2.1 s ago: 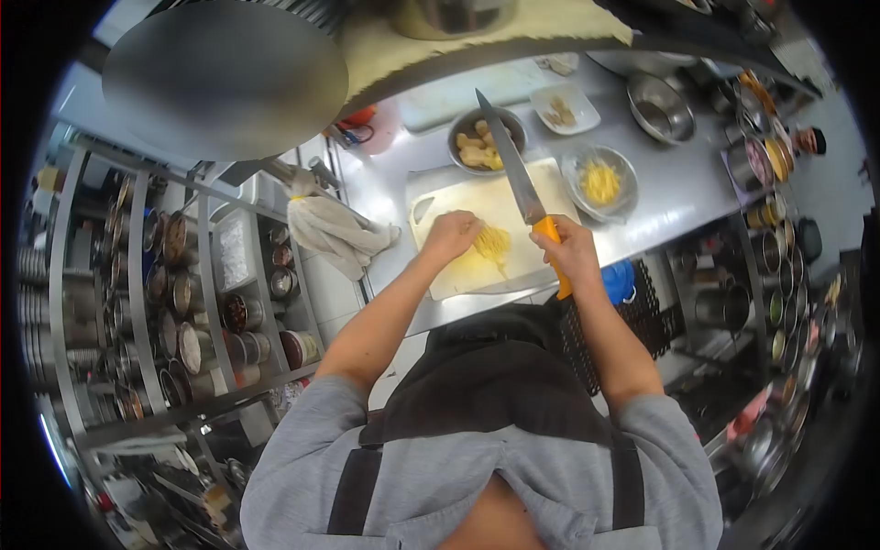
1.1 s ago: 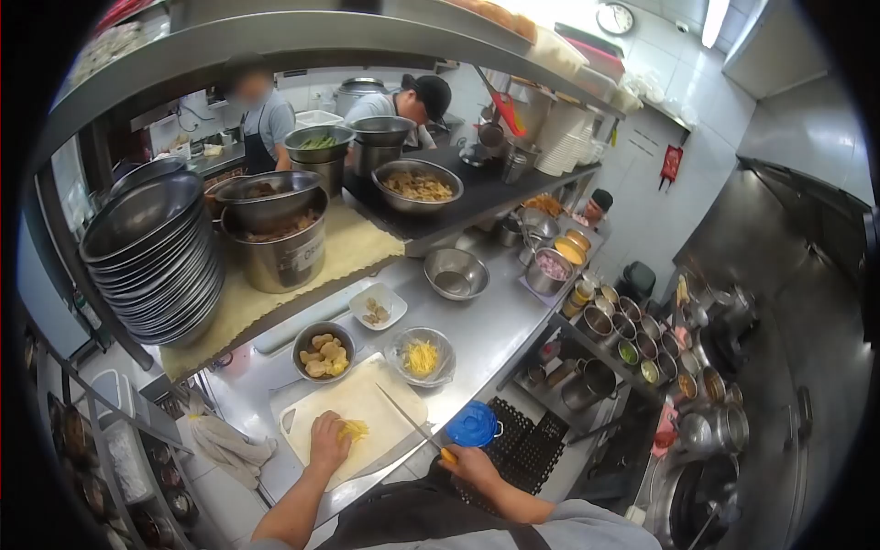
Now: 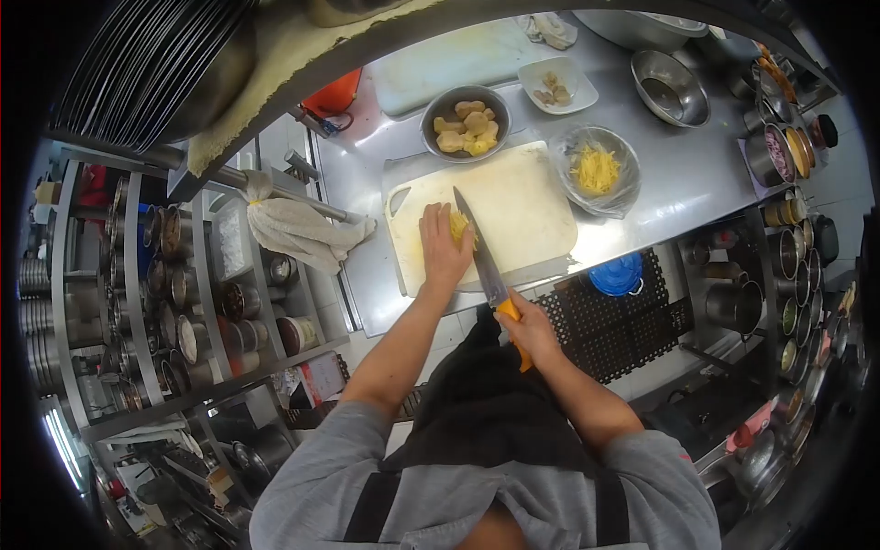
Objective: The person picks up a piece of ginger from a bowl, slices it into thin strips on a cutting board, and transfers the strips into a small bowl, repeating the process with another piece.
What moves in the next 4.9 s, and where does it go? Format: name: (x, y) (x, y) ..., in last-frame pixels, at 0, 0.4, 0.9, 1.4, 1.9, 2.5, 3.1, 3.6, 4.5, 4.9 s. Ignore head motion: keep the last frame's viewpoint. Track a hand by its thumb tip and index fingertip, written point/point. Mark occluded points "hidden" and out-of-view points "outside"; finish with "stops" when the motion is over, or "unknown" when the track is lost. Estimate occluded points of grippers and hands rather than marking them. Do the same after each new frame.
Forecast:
long knife with orange handle: (491, 278) (478, 276) (606, 309) (548, 276) (512, 296) (573, 290) (554, 275) (539, 247) (534, 247) (509, 253)
bunch of thin yellow ginger strips: (459, 227) (453, 218) (606, 167) hidden hidden hidden hidden hidden hidden hidden
oblong piece of peeled ginger: hidden hidden hidden hidden hidden hidden hidden hidden (447, 112) (435, 192)
left hand: (467, 223)/(450, 203) (459, 212)/(451, 198) (611, 147)/(612, 139) (418, 213)/(423, 204) (454, 208)/(456, 200) (481, 123)/(480, 104) (482, 120)/(482, 114) (475, 117)/(476, 113) (449, 117)/(450, 103) (425, 192)/(428, 178)
right hand: (498, 314)/(505, 288) (485, 310)/(493, 282) (596, 353)/(605, 326) (550, 318)/(557, 291) (528, 339)/(530, 301) (580, 342)/(594, 318) (554, 300)/(562, 277) (554, 301)/(563, 280) (543, 302)/(553, 279) (526, 295)/(535, 283)

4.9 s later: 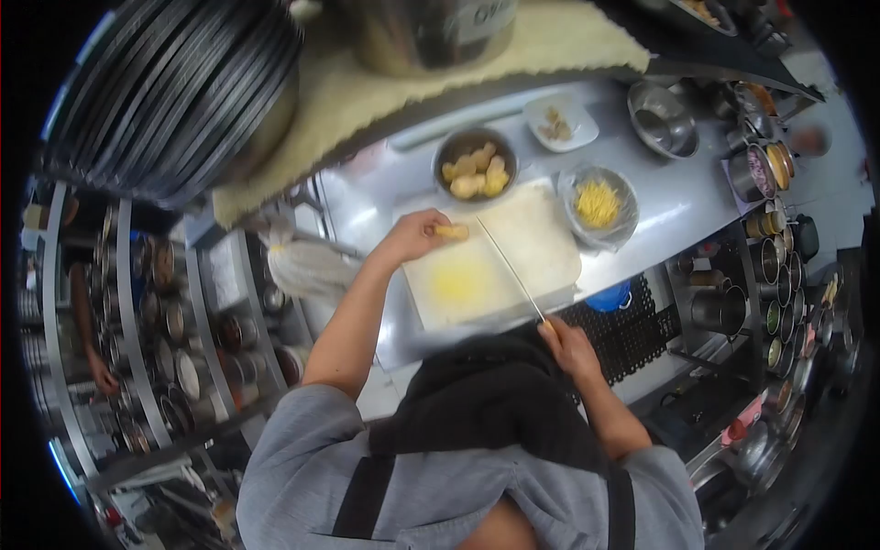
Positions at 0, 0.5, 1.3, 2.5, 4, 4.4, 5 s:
long knife with orange handle: (523, 287) (485, 291) (502, 290) (512, 283) (515, 287) (491, 295) (491, 302)
oblong piece of peeled ginger: (451, 231) (446, 279) (445, 255) hidden hidden hidden hidden
rounded piece of peeled ginger: hidden hidden hidden hidden (458, 232) (452, 276) (449, 280)
left hand: (442, 231)/(443, 217) (441, 291)/(442, 273) (437, 250)/(438, 247) (475, 181)/(475, 171) (459, 241)/(456, 222) (449, 288)/(443, 267) (445, 277)/(442, 271)
right hand: (541, 326)/(546, 313) (513, 320)/(516, 314) (527, 320)/(528, 314) (537, 319)/(539, 312) (537, 315)/(539, 311) (520, 321)/(522, 316) (522, 327)/(523, 322)

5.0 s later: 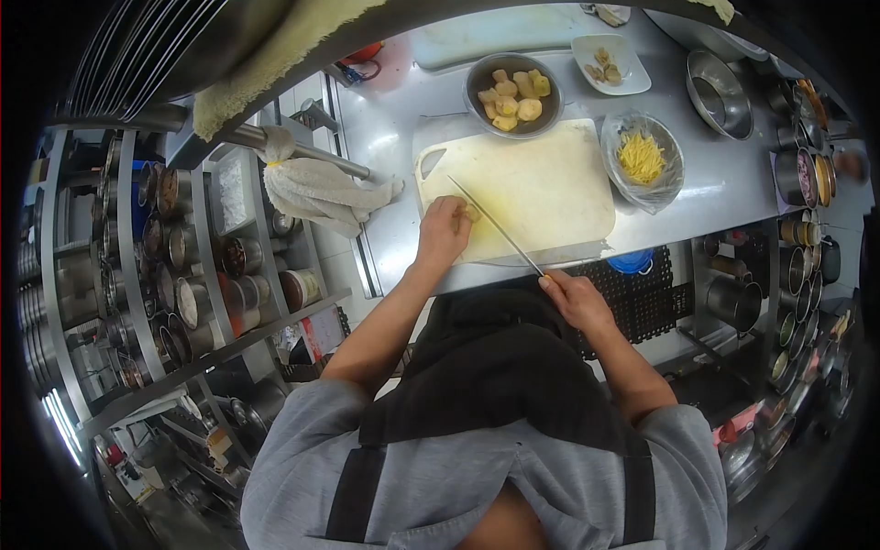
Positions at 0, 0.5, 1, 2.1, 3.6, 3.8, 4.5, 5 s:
long knife with orange handle: (513, 243) (512, 243) (500, 231) (480, 213) (483, 216) (491, 225) (480, 212) (471, 208)
right hand: (543, 277)/(544, 272) (543, 277)/(546, 274) (533, 262)/(535, 262) (509, 240)/(512, 240) (513, 243)/(518, 246) (522, 254)/(528, 257) (509, 240)/(513, 243) (498, 233)/(505, 237)

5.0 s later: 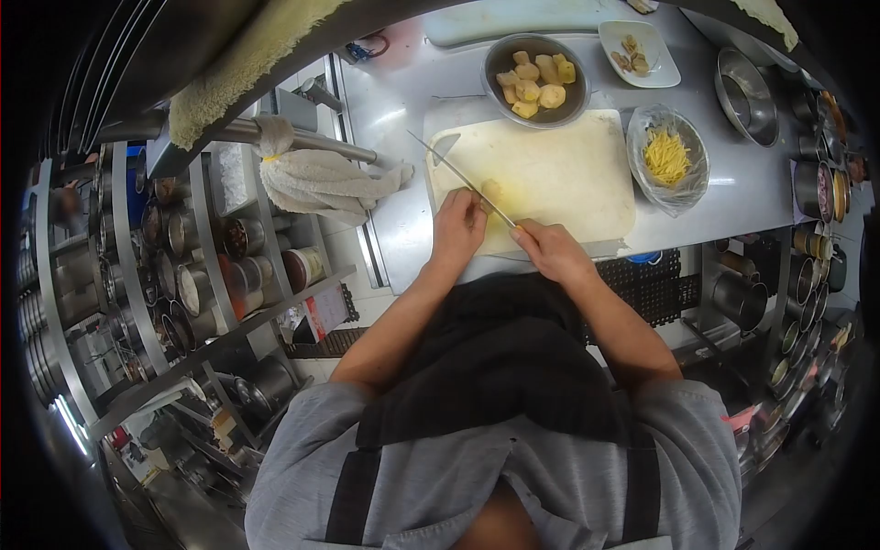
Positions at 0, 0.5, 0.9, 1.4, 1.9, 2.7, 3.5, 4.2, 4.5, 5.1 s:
long knife with orange handle: (487, 201) (481, 195) (495, 197) (497, 207) (504, 220) (501, 216) (489, 202) (490, 207) (487, 202) (473, 193)
right hand: (514, 230)/(520, 232) (508, 222)/(513, 225) (520, 227)/(523, 226) (526, 238)/(531, 239) (533, 253)/(538, 251) (532, 248)/(535, 245) (515, 233)/(521, 232) (517, 237)/(523, 236) (516, 232)/(522, 235) (499, 218)/(507, 220)

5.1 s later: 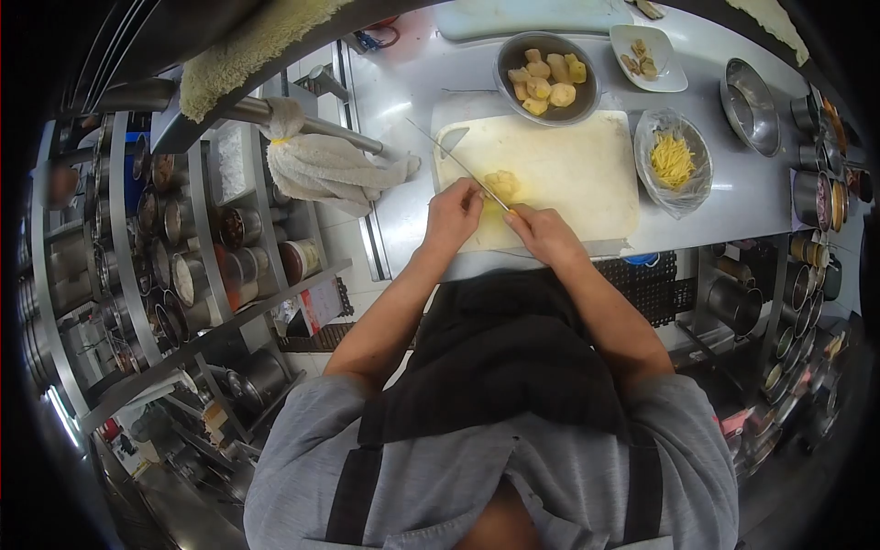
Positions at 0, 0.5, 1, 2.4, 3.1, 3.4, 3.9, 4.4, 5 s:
long knife with orange handle: (481, 187) (507, 211) (491, 194) (490, 193) (483, 186) (487, 192) (475, 184) (511, 174) (562, 207)
rounded piece of peeled ginger: (498, 186) (499, 189) (499, 189) (498, 189) (500, 189) (499, 188) (500, 190) (499, 209) (505, 206)
left hand: (479, 190)/(476, 188) (479, 191)/(477, 188) (479, 190)/(476, 187) (477, 191)/(476, 189) (477, 191)/(476, 189) (476, 191)/(475, 189) (474, 190)/(472, 186) (483, 181)/(497, 163) (494, 186)/(496, 180)
right hand: (507, 213)/(514, 216) (539, 244)/(542, 246) (517, 223)/(523, 226) (517, 223)/(523, 231) (510, 216)/(514, 221) (514, 222)/(518, 225) (504, 224)/(509, 212) (531, 233)/(535, 221) (562, 233)/(570, 220)

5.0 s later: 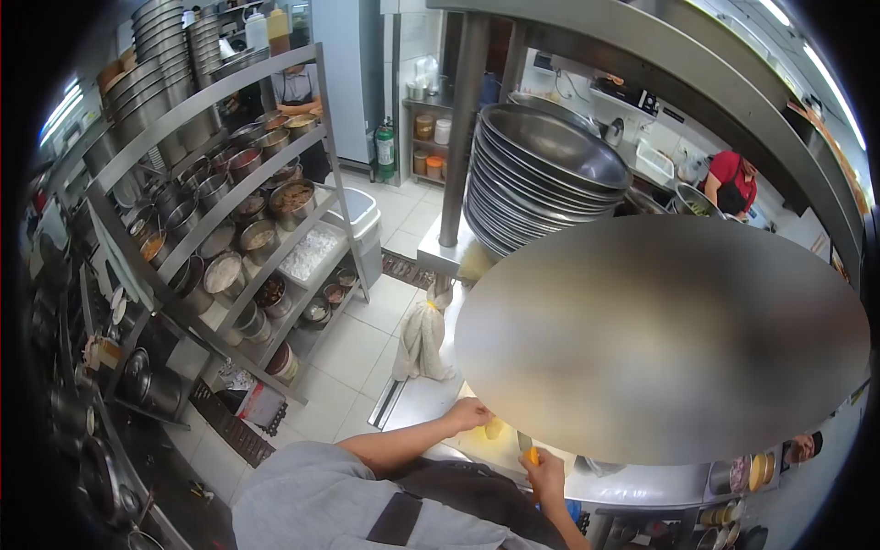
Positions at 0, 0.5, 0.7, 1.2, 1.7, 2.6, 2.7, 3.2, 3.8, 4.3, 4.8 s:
long knife with orange handle: (525, 444) (529, 461) (529, 450) (527, 424) (527, 424) (528, 425) (528, 425) (505, 440) (504, 443) (501, 432) (498, 425)
left hand: (492, 413)/(493, 412) (489, 411)/(492, 405) (484, 413)/(493, 401) (485, 415)/(490, 405) (477, 417)/(476, 410) (499, 430)/(508, 420) (498, 429)/(506, 420) (481, 422)/(492, 413) (489, 420)/(498, 414) stops
right hand: (520, 457)/(527, 452) (522, 467)/(530, 461) (526, 459)/(538, 451) (498, 439)/(505, 435) (497, 425)/(500, 425) (536, 458)/(549, 441) (535, 461)/(545, 442) (508, 470)/(514, 460) (515, 469)/(516, 465) (514, 454)/(513, 453) (509, 446)/(509, 444)

